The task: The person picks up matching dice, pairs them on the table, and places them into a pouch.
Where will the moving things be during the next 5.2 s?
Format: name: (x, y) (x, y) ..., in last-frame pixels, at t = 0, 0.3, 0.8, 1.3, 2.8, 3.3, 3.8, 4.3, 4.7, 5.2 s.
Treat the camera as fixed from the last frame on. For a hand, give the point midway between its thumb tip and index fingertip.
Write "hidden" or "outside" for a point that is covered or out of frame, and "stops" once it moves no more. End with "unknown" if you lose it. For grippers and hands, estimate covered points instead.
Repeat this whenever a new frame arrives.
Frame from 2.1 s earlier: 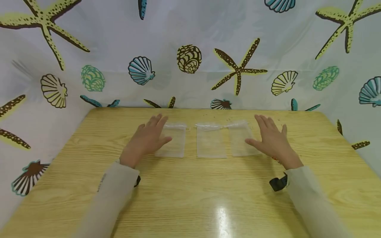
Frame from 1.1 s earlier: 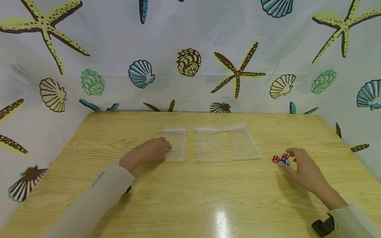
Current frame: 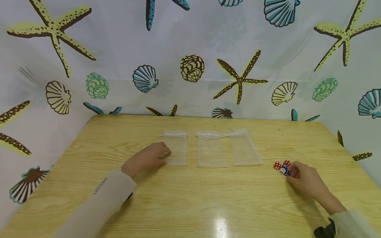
blue die: (288, 173) (287, 173) (286, 174) (266, 174) (217, 189) stops
right hand: (268, 170) (267, 170) (265, 170) (248, 170) (204, 185) (217, 178) (245, 165) (264, 159) (266, 160) (266, 162)

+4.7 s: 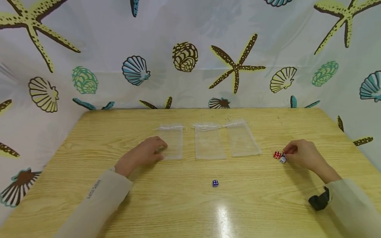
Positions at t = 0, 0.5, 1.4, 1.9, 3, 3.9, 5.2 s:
blue die: (284, 155) (284, 155) (285, 155) (271, 160) (228, 179) (222, 184) (221, 184)
right hand: (265, 151) (265, 153) (265, 153) (252, 158) (215, 174) (208, 179) (211, 157)

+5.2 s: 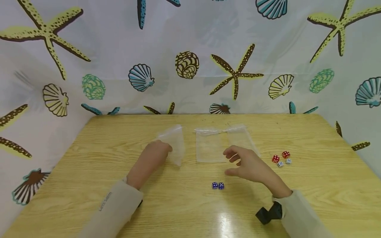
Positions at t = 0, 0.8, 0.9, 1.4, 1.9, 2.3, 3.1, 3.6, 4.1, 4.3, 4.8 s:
sheer white drawstring pouch: (172, 144) (205, 148) (206, 149) (210, 150) (213, 152) (212, 154) (207, 156) (209, 153) (212, 150) (213, 149) (214, 144)
left hand: (160, 149) (187, 154) (189, 154) (192, 156) (193, 148) (182, 135) (189, 143) (193, 145) (195, 148) (195, 146) (195, 140)
right hand: (211, 159) (207, 139) (206, 138) (206, 141) (211, 139) (208, 142) (209, 136) (211, 134) (211, 139) stops

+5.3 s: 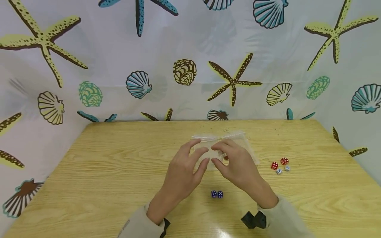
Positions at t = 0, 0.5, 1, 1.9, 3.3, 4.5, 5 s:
blue die: (220, 194) (220, 194) (220, 194) (220, 194) (220, 194) (220, 160) (209, 159)
right hand: (200, 151) (199, 151) (198, 155) (207, 174) (206, 188) (206, 159) (197, 157)

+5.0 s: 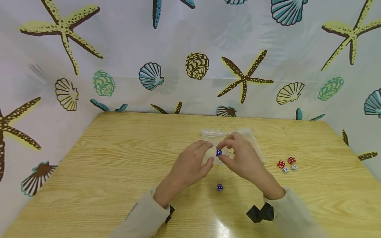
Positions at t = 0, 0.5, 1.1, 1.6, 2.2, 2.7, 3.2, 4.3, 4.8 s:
blue die: (220, 188) (220, 188) (220, 188) (220, 188) (220, 188) (220, 188) (220, 186) (228, 171) (226, 156)
right hand: (206, 151) (208, 152) (209, 152) (210, 154) (214, 171) (208, 177) (208, 181) (213, 169) (212, 154)

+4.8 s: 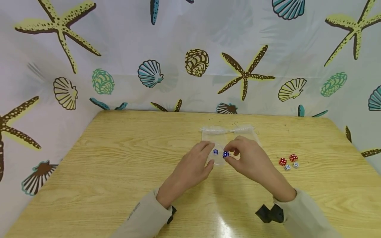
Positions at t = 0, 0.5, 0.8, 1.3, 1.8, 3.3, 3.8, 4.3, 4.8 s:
blue die: (226, 154) (217, 152) stops
left hand: (202, 149) (202, 149) (202, 148) (202, 150) (201, 149) (197, 143) (194, 140) (191, 142) (188, 141)
right hand: (212, 153) (204, 151) (204, 153) (206, 154) (205, 151) (217, 149) (219, 145) (219, 139) (220, 137)

